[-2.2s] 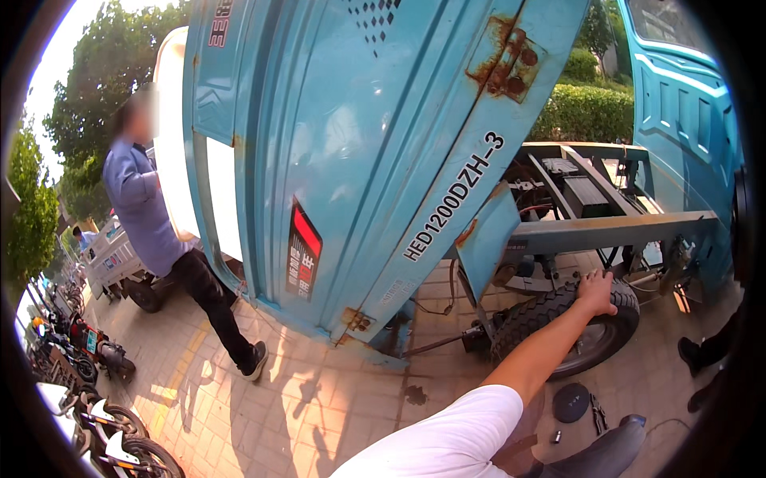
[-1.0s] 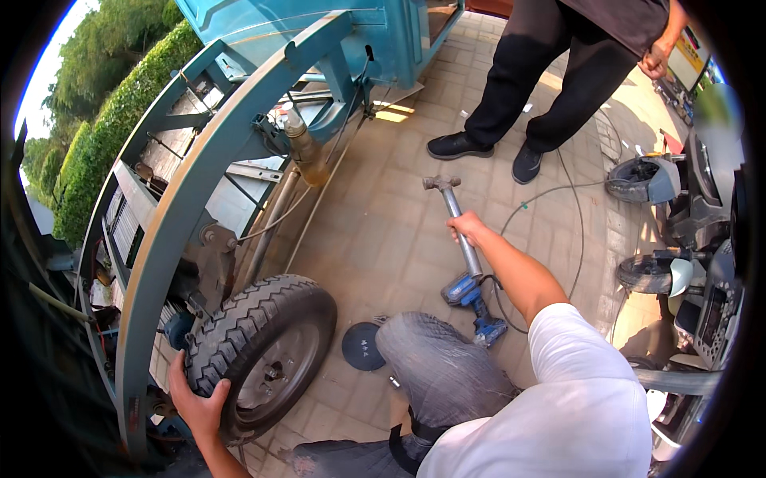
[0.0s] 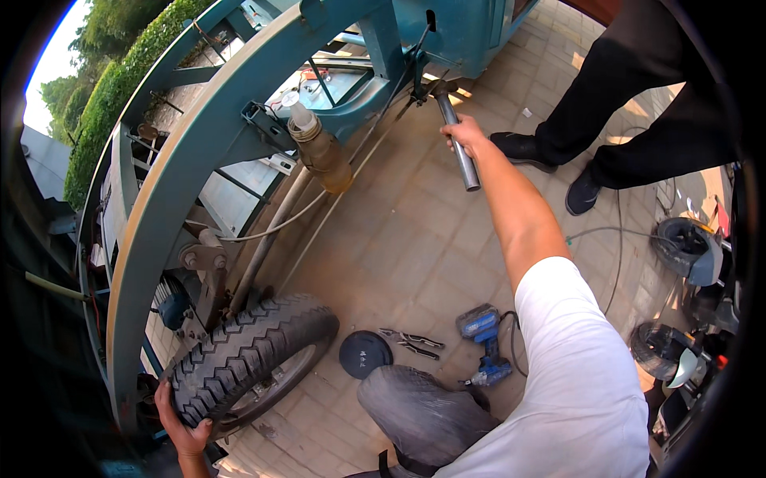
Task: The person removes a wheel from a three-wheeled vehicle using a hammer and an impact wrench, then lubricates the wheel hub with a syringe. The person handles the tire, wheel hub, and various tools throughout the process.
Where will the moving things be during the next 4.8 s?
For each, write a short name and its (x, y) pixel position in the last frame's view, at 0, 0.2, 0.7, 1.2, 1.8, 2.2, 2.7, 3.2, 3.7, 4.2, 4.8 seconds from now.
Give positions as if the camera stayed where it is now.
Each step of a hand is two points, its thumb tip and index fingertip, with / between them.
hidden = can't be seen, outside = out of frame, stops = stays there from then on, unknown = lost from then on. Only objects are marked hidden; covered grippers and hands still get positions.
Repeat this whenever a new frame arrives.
steel-handled hammer: (456, 134) (463, 174) (479, 269) (437, 289) stops
black-handled pliers: (413, 342) (413, 342) (413, 342) (413, 342) (413, 342) (413, 342) (404, 331) (342, 393) (297, 404) (303, 394) (303, 393)
left hand: (207, 421)/(164, 383) (214, 414)/(168, 375) (215, 403)/(169, 371) (196, 374)/(177, 366) (165, 419)/(172, 420) (186, 403)/(167, 386) (202, 453)/(197, 439) (292, 391)/(299, 390) (291, 384)/(291, 376) (296, 382)/(296, 374) (297, 383)/(298, 375)
right hand: (439, 129)/(443, 124) (451, 175)/(455, 174) (477, 272)/(478, 252) (409, 287)/(408, 275) (286, 405)/(278, 399) (348, 369)/(351, 366) (422, 339)/(427, 322) (357, 384)/(365, 383) (320, 413)/(321, 410) (325, 402)/(334, 400) (333, 405)/(342, 402)

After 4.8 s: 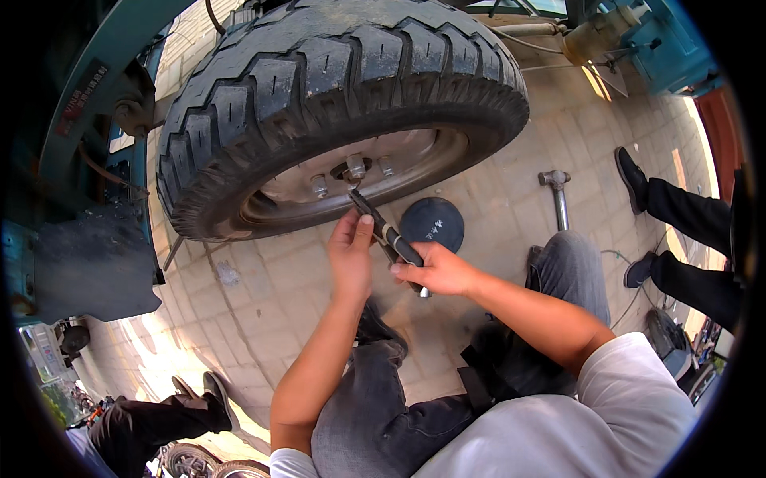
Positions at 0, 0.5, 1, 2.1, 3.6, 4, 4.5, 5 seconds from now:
black-handled pliers: (385, 232) (394, 237) (401, 222) (408, 198) (406, 211) (422, 207) stops
left hand: (366, 217)/(367, 209) (365, 208)/(373, 212) (373, 206)/(388, 213) (386, 202)/(395, 207) (355, 195)/(358, 196) (355, 193)/(358, 195) (355, 193)/(357, 195) (373, 194)/(388, 187)
right hand: (394, 273)/(403, 275) (402, 273)/(424, 276) (429, 259)/(444, 253) (439, 226)/(443, 211) (402, 253)/(410, 259) (412, 244)/(420, 254) (414, 235)/(420, 246) (413, 237)/(424, 250)

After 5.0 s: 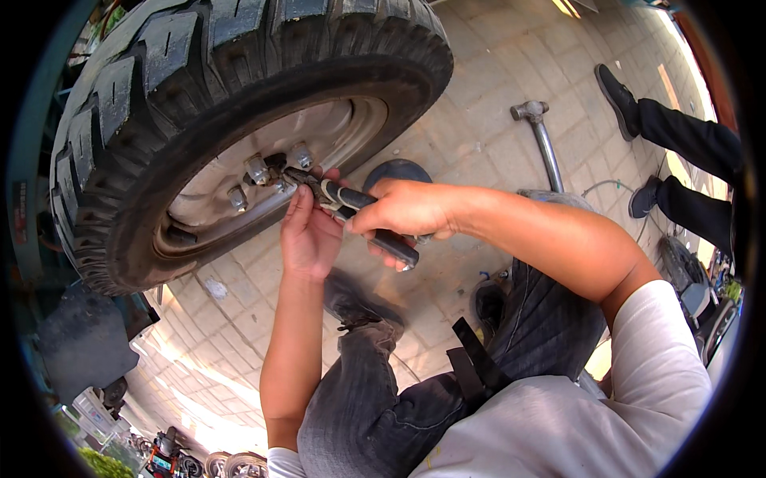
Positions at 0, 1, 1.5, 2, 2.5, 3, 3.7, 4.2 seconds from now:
black-handled pliers: (339, 200) (342, 229) (330, 242) (324, 238) (332, 226) (345, 213) (325, 223) (351, 220)
left hand: (303, 185)/(318, 172) (308, 212)/(324, 200) (309, 214)/(318, 216) (306, 207)/(317, 211) (308, 201)/(320, 188) (319, 192)/(335, 184) (283, 220)/(299, 206) (251, 208)/(264, 213)
right hand: (350, 227)/(370, 236) (356, 262)/(371, 276) (330, 264)/(325, 284) (323, 260)/(325, 283) (329, 256)/(341, 276) (339, 242)/(346, 259) (317, 258)/(329, 274) (339, 250)/(349, 263)

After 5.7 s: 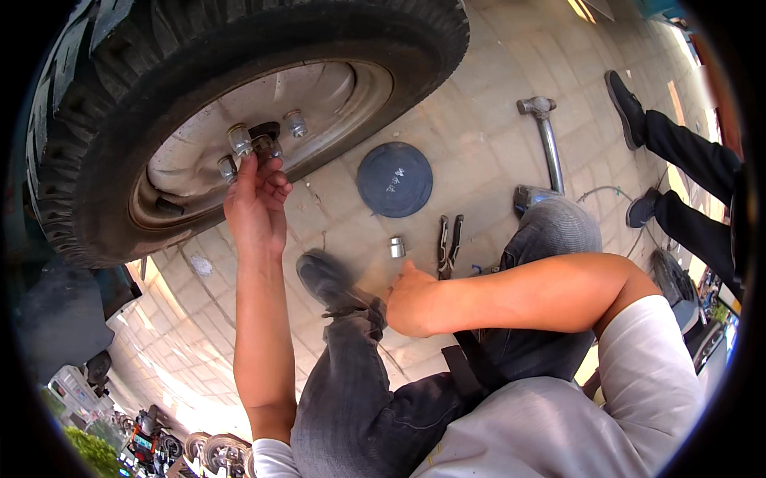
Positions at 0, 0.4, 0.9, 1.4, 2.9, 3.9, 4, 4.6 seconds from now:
blue cordless impact wrench: (529, 200) (529, 200) (529, 200) (533, 205) (375, 231) (336, 210) (332, 208) (302, 190)
chrome socket: (396, 247) (396, 247) (398, 237) hidden (247, 273) (299, 170) (294, 167) (268, 144)
left hand: (243, 159)/(260, 154) (268, 145)/(290, 149) (404, 248)/(384, 224) (391, 221)/(377, 209) (229, 262)/(260, 256) (293, 153)/(308, 159) (291, 151)/(305, 158) (258, 144)/(284, 146)
right hand: (421, 320)/(413, 312) (369, 303)/(359, 295) (545, 252)/(549, 244) (519, 247)/(513, 236) (348, 267)/(347, 257) (311, 229)/(320, 210) (310, 228)/(319, 209) (283, 211)/(289, 186)

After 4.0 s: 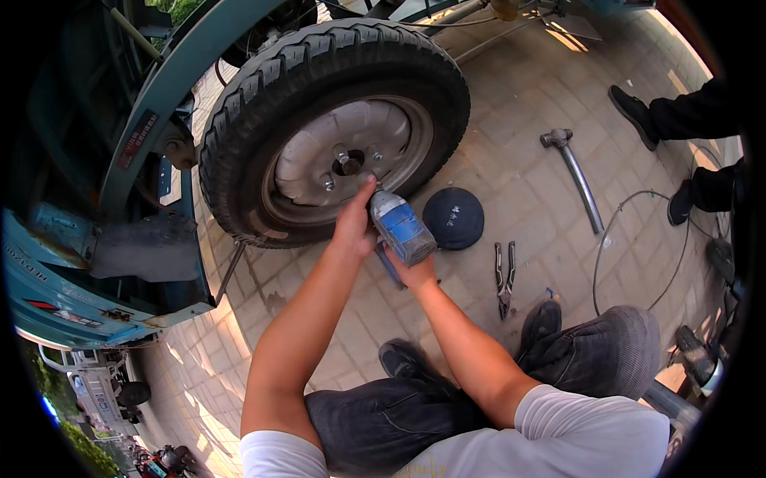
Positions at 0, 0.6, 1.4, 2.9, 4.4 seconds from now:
blue cordless impact wrench: (400, 232) (377, 219) (375, 218) (530, 297) (556, 285)
chrome socket: (372, 183) (354, 170) (352, 169) (541, 239) (590, 242)
left hand: (369, 178)/(379, 187) (346, 174)/(364, 179) (337, 177)/(354, 180) (530, 250)/(524, 241) (342, 163)/(354, 167)
right hand: (383, 248)/(390, 233) (361, 237)/(366, 218) (359, 236)/(363, 219) (532, 290)/(526, 280) (442, 252)/(455, 209)

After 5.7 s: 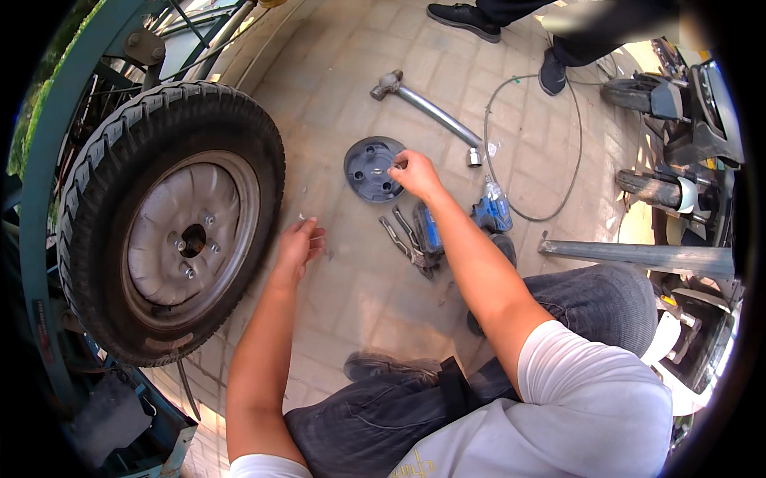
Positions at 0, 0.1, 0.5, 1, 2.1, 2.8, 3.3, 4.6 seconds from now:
steel-handled hammer: (427, 108) (427, 108) (427, 108) (427, 108) hidden (409, 196) (386, 218) (324, 312)
metal axle nut: (396, 164) (386, 169) (357, 184) (357, 184) hidden hidden hidden hidden
left hand: (313, 219)/(315, 223) (289, 242)/(292, 247) (256, 276)/(261, 279) (309, 226)/(308, 223) (139, 160)/(90, 149) (117, 195)/(82, 168) (140, 148)/(107, 125) (100, 223)/(69, 202)
right hand: (389, 173)/(398, 162) (361, 186)/(369, 172) (316, 306)/(311, 305) (354, 192)/(362, 188) unknown

